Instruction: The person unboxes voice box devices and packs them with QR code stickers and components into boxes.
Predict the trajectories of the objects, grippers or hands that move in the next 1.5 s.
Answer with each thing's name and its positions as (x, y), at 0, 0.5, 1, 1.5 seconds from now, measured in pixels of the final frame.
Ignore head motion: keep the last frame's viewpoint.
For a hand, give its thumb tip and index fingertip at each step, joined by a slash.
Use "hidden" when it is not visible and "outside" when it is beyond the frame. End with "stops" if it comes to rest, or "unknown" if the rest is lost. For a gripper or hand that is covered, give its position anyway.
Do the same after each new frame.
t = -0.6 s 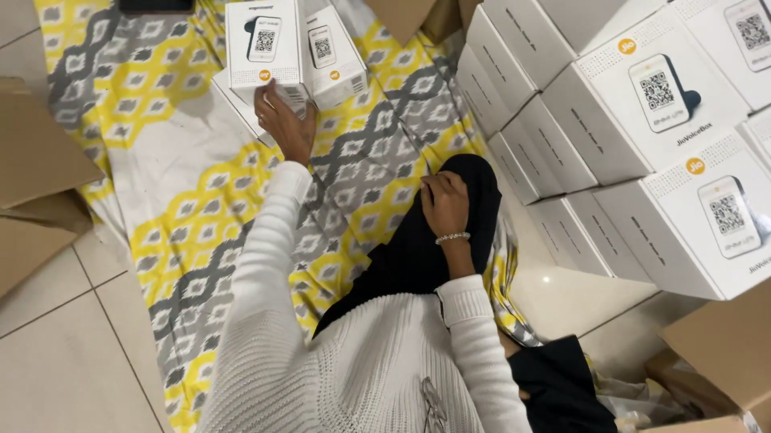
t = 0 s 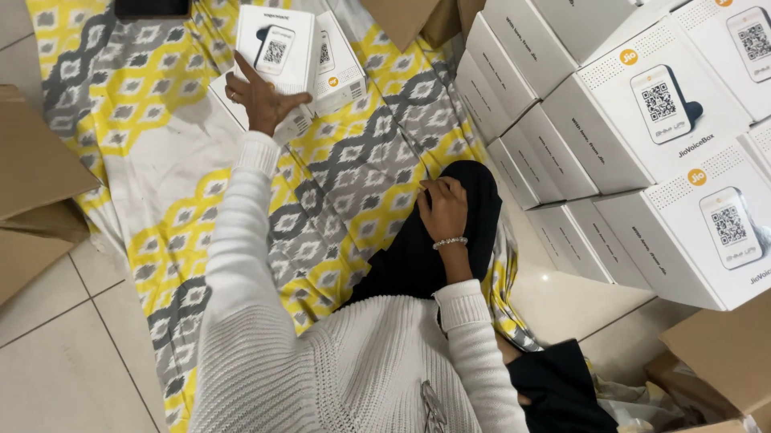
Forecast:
white JioVoiceBox carton: (275, 52) (463, 223) (617, 351) (604, 309)
left hand: (311, 98)/(228, 54) (403, 266)/(438, 188) (560, 326)/(614, 343) (559, 307)/(586, 283)
right hand: (422, 190)/(423, 183) (500, 266)/(537, 213) (574, 374)/(574, 353) (574, 315)/(543, 308)

